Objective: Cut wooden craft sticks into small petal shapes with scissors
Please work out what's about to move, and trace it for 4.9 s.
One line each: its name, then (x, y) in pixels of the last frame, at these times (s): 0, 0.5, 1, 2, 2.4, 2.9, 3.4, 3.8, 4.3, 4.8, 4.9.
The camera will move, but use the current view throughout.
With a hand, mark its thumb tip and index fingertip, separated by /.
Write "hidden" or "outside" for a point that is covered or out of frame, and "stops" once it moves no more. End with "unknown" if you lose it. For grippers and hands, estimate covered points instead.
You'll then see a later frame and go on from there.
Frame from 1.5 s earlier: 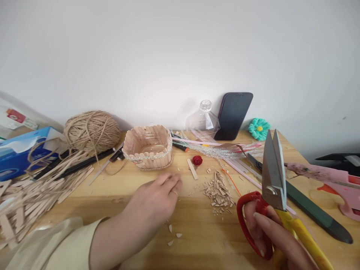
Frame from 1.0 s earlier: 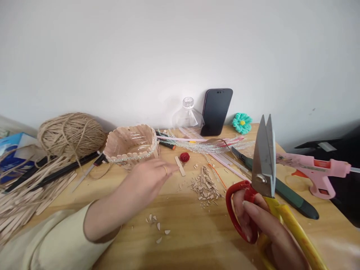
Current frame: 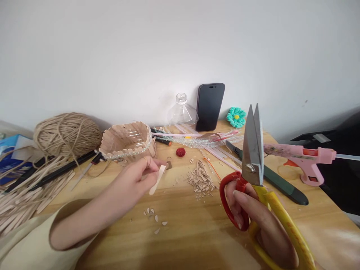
scissors with red and yellow handles: (255, 184) (250, 182) (248, 183) (246, 183) (246, 185) (244, 185) (239, 183) (238, 188) (238, 187) (234, 186) (233, 186)
short wooden craft stick: (157, 180) (167, 192) (161, 194) (165, 186) (158, 188) (164, 182) (169, 177) stops
left hand: (158, 169)/(154, 178) (168, 191)/(163, 199) (163, 192)/(157, 200) (166, 186)/(164, 193) (159, 186)/(153, 196) (134, 183)/(128, 189) (146, 132)/(150, 138) (145, 133)/(146, 134) (148, 135)/(150, 134) (151, 129)/(150, 130) (151, 129)/(151, 129)
right hand: (228, 186)/(238, 212) (226, 184)/(235, 211) (225, 187)/(236, 214) (223, 186)/(237, 213) (224, 187)/(238, 215) (223, 189)/(237, 214) (217, 190)/(233, 211) (217, 197)/(236, 215) (219, 194)/(236, 213) (215, 194)/(233, 214) (214, 194)/(232, 214)

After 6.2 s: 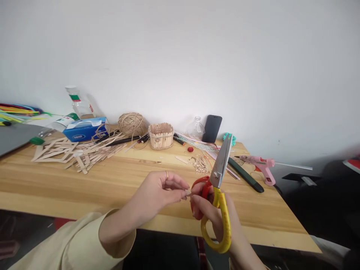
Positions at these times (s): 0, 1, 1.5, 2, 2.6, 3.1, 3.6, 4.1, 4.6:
scissors with red and yellow handles: (215, 187) (208, 206) (207, 206) (202, 216) (194, 229) (192, 228) (191, 229) (210, 218) (212, 213)
small cut piece of craft stick: (188, 194) (184, 216) (184, 214) (182, 217) (176, 196) (174, 196) (174, 196) (173, 201) (178, 219)
left hand: (190, 194)/(188, 190) (184, 216)/(182, 218) (185, 212)/(182, 216) (182, 217)/(179, 220) (176, 197)/(174, 200) (175, 197)/(173, 201) (175, 197)/(173, 201) (176, 202)/(168, 206) (179, 218)/(173, 217)
right hand: (188, 193)/(193, 197) (182, 214)/(188, 222) (183, 214)/(189, 223) unknown

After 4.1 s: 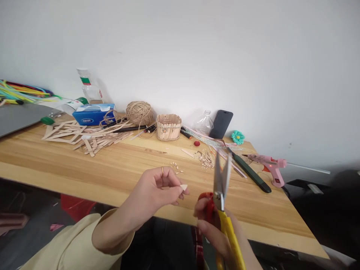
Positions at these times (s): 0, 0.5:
small cut piece of craft stick: (184, 187) (188, 206)
left hand: (187, 189)/(179, 192) (189, 206)/(182, 204)
right hand: (196, 220)/(194, 215) (192, 203)/(195, 207)

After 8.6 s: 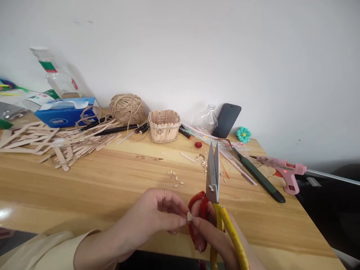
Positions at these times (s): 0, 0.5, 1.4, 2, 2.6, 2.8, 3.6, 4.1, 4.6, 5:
scissors with red and yellow handles: (214, 202) (210, 166) (210, 166) (211, 167) (211, 168) (212, 169) (215, 165) (212, 165) (210, 161) (221, 164)
small cut piece of craft stick: (190, 217) (194, 176) (194, 175) (193, 173) (192, 173) (193, 174) (199, 179) (193, 172) (193, 172) (202, 172)
left hand: (191, 222)/(189, 218) (173, 174)/(176, 178) (191, 170)/(190, 172) (193, 172)/(190, 171) (194, 173)/(192, 171) (192, 174)/(193, 172) (196, 178)/(195, 176) (194, 171)/(194, 172) (192, 174)/(193, 169) outside
right hand: (188, 217)/(193, 224) (195, 177)/(201, 183) (196, 177)/(199, 182) (192, 173)/(197, 180) (191, 174)/(197, 182) (191, 173)/(196, 182) (194, 175)/(197, 181) (194, 171)/(193, 179) (193, 173)/(195, 178) (204, 172)/(208, 183)

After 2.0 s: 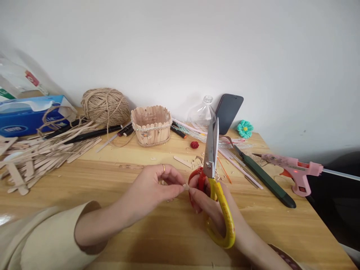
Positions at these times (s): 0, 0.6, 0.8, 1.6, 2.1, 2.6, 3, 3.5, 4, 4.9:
scissors with red and yellow handles: (210, 178) (210, 180) (212, 181) (215, 177) (211, 176) (208, 171) (223, 176) (226, 174) (222, 172) (219, 169)
small cut piece of craft stick: (187, 187) (186, 188) (187, 188) (194, 197) (187, 188) (187, 186) (199, 186) (202, 185) (199, 185) (198, 183)
tiny wooden petal: (184, 186) (185, 187) (185, 187) (188, 193) (185, 186) hidden hidden hidden hidden hidden
left hand: (187, 187)/(183, 186) (188, 189)/(186, 186) (186, 189)/(187, 187) (191, 199)/(188, 196) (188, 187)/(188, 189) (186, 190)/(187, 182) outside outside (159, 190)/(162, 192) (168, 189)/(171, 186)
right hand: (186, 188)/(193, 197) (185, 188)/(192, 199) (185, 187)/(192, 198) (189, 193)/(192, 200) (188, 185)/(188, 195) (188, 187)/(190, 193) (201, 185)/(206, 201) (203, 185)/(210, 202) (200, 185)/(204, 194) (198, 181)/(203, 190)

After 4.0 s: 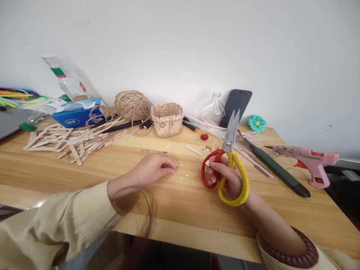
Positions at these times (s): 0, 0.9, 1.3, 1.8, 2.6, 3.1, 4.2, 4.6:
scissors with red and yellow handles: (227, 151) (225, 150) (220, 149) (212, 141) (211, 142) (211, 146) (222, 146) (206, 154)
small cut piece of craft stick: (208, 163) (207, 161) (201, 159) (191, 150) (191, 132) (187, 127) (196, 147) (188, 122)
left hand: (174, 169)/(176, 171) (181, 169)/(184, 169) (177, 155)/(179, 155) (192, 150)/(191, 149) (193, 131)/(189, 132) (188, 126)/(189, 125) (197, 145)/(196, 148) (188, 121)/(187, 123)
right hand: (208, 162)/(211, 170) (206, 159)/(211, 167) (200, 157)/(206, 167) (192, 151)/(196, 157) (198, 150)/(201, 162) (198, 150)/(204, 164) (198, 151)/(205, 160) (190, 161)/(199, 165)

